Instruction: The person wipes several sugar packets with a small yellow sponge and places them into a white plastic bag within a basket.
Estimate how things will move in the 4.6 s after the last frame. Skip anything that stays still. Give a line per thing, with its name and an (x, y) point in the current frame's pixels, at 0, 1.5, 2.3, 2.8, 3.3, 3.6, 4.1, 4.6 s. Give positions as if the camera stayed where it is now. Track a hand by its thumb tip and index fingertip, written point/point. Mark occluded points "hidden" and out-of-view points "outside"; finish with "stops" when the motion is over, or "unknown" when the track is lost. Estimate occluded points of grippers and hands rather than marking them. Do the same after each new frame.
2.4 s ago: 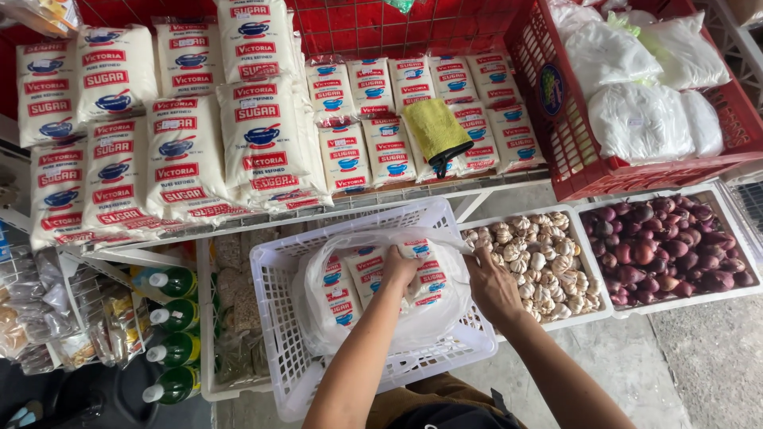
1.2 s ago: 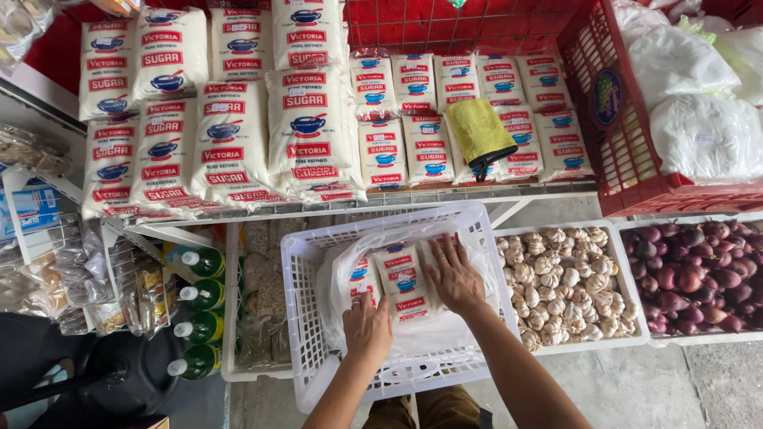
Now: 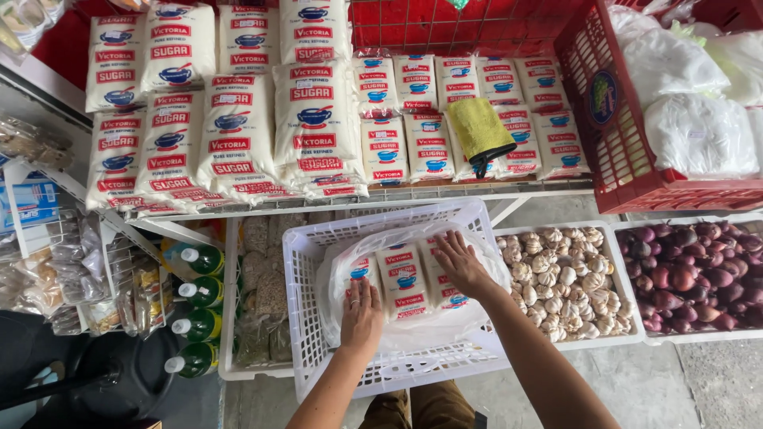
yellow sponge cloth with black trim: (479, 131) (458, 130) (502, 97) (494, 43) (507, 139) (503, 128) (463, 103) (471, 56)
small Victoria sugar packet: (429, 147) (429, 147) (421, 94) (463, 72) (501, 82) (497, 70) (462, 75) (468, 131)
left hand: (373, 309)/(371, 285) (441, 194)/(438, 122) (427, 86)/(409, 86) (460, 57)/(457, 63) (480, 44)/(468, 57) (443, 47)/(415, 9) (410, 58)/(464, 38) (448, 86)/(476, 80)
right hand: (437, 254)/(438, 233) (452, 142)/(455, 107) (514, 100)/(516, 75) (499, 56)/(512, 8) (546, 88)/(508, 79) (542, 79)/(517, 73) (453, 154)/(457, 99) (483, 47)/(471, 24)

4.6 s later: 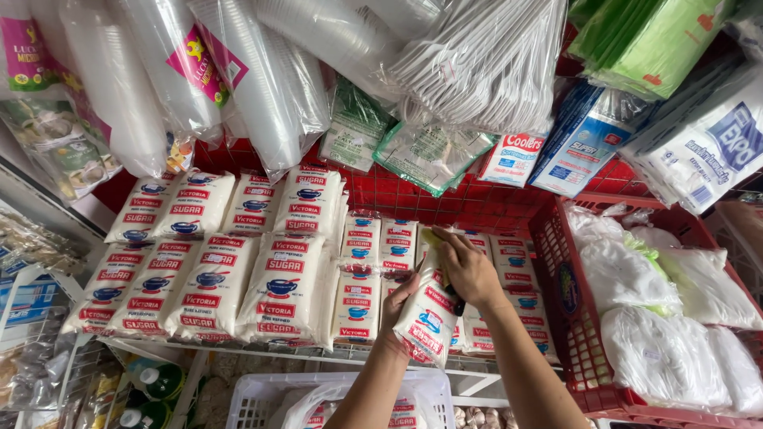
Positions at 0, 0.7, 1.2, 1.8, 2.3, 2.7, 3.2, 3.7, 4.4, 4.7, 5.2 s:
yellow sponge cloth with black trim: (436, 248) (481, 292) stops
small Victoria sugar packet: (429, 312) (419, 320) (383, 363) outside outside outside (311, 424) stops
left hand: (412, 272)/(440, 268) (399, 309)/(420, 263) (389, 359)/(390, 330) outside/(327, 424) outside/(295, 410) outside/(289, 408) outside/(289, 408) outside/(292, 408) (370, 402)/(365, 364) (391, 353)/(428, 342) (429, 321)/(423, 314)
right hand: (445, 245)/(438, 223) (456, 307)/(423, 291) (391, 379)/(409, 343) (383, 428)/(392, 409) (336, 410)/(353, 398) (314, 422)/(337, 404) outside/(301, 418) outside/(305, 420) (396, 392)/(386, 374) (395, 391)/(391, 353) (457, 297)/(476, 258)

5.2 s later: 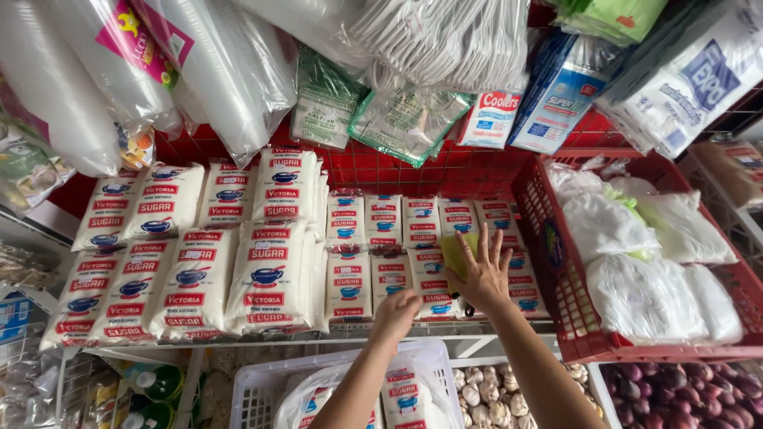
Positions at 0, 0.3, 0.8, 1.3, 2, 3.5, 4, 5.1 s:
yellow sponge cloth with black trim: (459, 253) (457, 259) (469, 283) (447, 271) (446, 240) (398, 259) (457, 269) (471, 269)
small Victoria sugar packet: (432, 282) (432, 282) (437, 278) (424, 280) (438, 289) (403, 307) (387, 307) (356, 421)
left hand: (418, 296)/(412, 290) (430, 287)/(409, 280) (437, 271)/(427, 275) (423, 273)/(439, 267) (440, 287)/(426, 253) (383, 274)/(417, 258) (358, 291)/(395, 271) outside/(356, 379)
right hand: (442, 269)/(458, 229) (451, 271)/(451, 241) (469, 292)/(474, 264) (438, 292)/(448, 257) (452, 250)/(452, 218) (402, 293)/(383, 252) (453, 269)/(456, 245) (393, 361)/(389, 321)

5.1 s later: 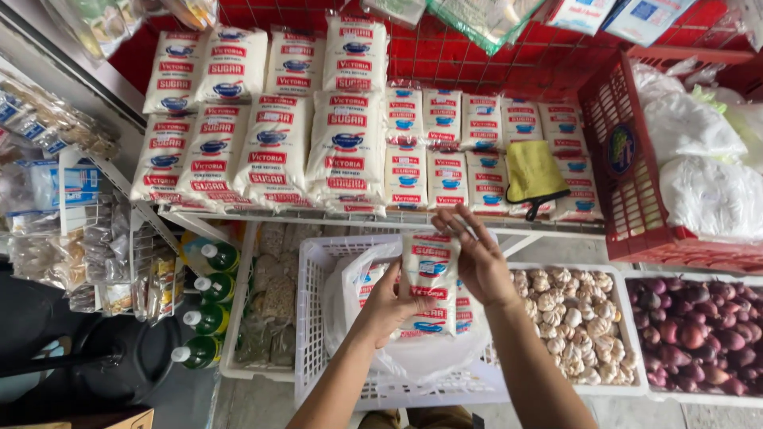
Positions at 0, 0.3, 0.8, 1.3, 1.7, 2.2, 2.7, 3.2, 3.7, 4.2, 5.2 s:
yellow sponge cloth with black trim: (534, 173) (534, 173) (534, 173) (534, 173) (534, 173) (534, 173) (534, 173) (534, 173) (534, 173) (534, 173) (515, 150)
small Victoria sugar packet: (428, 284) (414, 322) (407, 291) (408, 292) (407, 291) (403, 294) (406, 287) stops
small Victoria sugar packet: (482, 122) (482, 122) (482, 122) (482, 122) (482, 122) (482, 122) (482, 122) (482, 122) (482, 122) (482, 122) (467, 117)
left hand: (435, 299)/(419, 256) (424, 329)/(411, 304) (409, 292)/(399, 277) (412, 294)/(391, 275) (400, 318)/(389, 296) (381, 321)/(380, 305) (366, 319)/(368, 284) (369, 323)/(371, 286) (412, 273)/(416, 256) (475, 235)/(485, 194) (493, 113)/(474, 89)
right hand: (463, 239)/(457, 206) (448, 301)/(435, 303) (417, 278)/(415, 275) (421, 282)/(428, 275) (423, 305)/(428, 291) (422, 309)/(425, 289) (391, 300)/(398, 267) (388, 299)/(396, 267) (431, 296)/(425, 277) (489, 189)/(502, 144) (495, 169)/(497, 136)

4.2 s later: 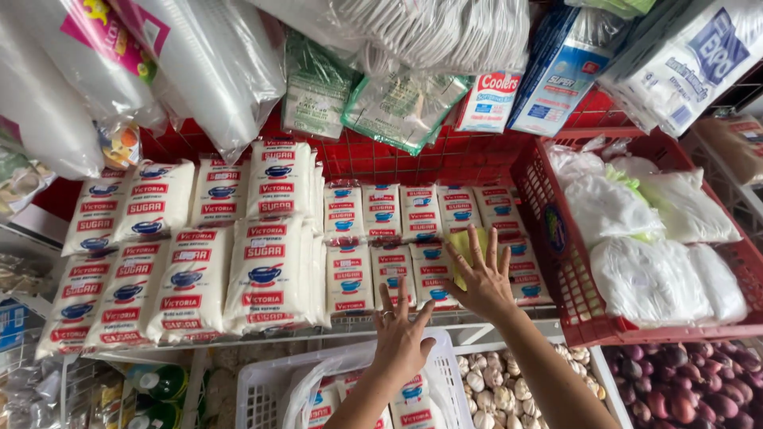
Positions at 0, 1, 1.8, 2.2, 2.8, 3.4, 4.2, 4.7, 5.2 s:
yellow sponge cloth with black trim: (465, 250) (460, 243) (461, 246) (460, 248) (460, 253) (359, 322) (411, 328) (424, 293) (375, 361)
small Victoria sugar packet: (421, 212) (414, 209) (424, 217) (425, 215) (391, 260) (356, 320) (390, 290) (369, 318) (386, 292)
left hand: (431, 343)/(434, 299) (438, 203)/(417, 183) (429, 204)/(413, 191) (442, 228)/(428, 197) (349, 250)/(386, 224) (339, 296)/(370, 266) (384, 319)/(374, 260) (322, 305)/(359, 283) (350, 289)/(397, 268)
right hand: (441, 287)/(445, 241) (445, 264)/(441, 231) (447, 264)/(444, 234) (448, 266)/(443, 235) (466, 255)/(453, 231) (361, 317)/(336, 276) (405, 303)/(390, 275) (430, 285)/(412, 263) (375, 353)/(369, 301)

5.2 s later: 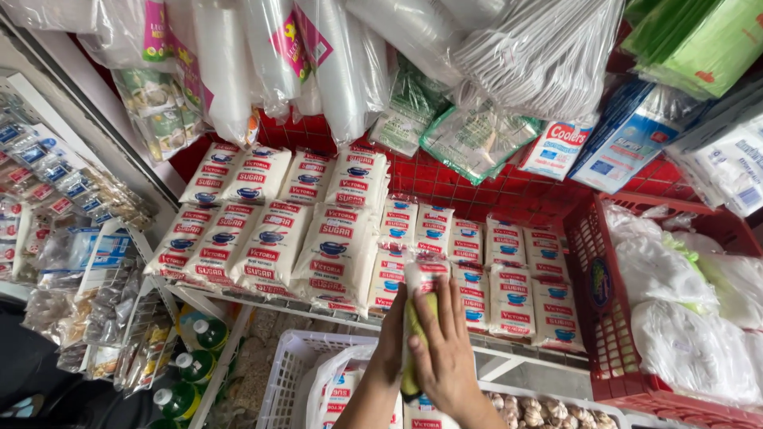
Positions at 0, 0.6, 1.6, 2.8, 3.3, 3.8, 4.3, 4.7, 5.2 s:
yellow sponge cloth with black trim: (415, 334) (438, 291) (511, 305) stops
small Victoria sugar packet: (427, 292) (436, 331) (414, 331) (374, 410) (419, 407) (423, 403) (419, 410) (415, 402) (415, 402)
left hand: (397, 281)/(440, 274) (421, 299)/(449, 296) (381, 297)/(436, 295) (373, 414)/(373, 402) outside/(414, 425) (415, 422)/(421, 423) outside (388, 411)/(392, 394) (396, 421)/(391, 376)
right hand: (411, 334)/(416, 289) (438, 256)/(439, 238) (463, 294)/(459, 287) (415, 381)/(395, 389) (432, 395)/(435, 384) (432, 390)/(444, 379) outside/(444, 393) (422, 390)/(417, 365) (402, 395)/(413, 364)

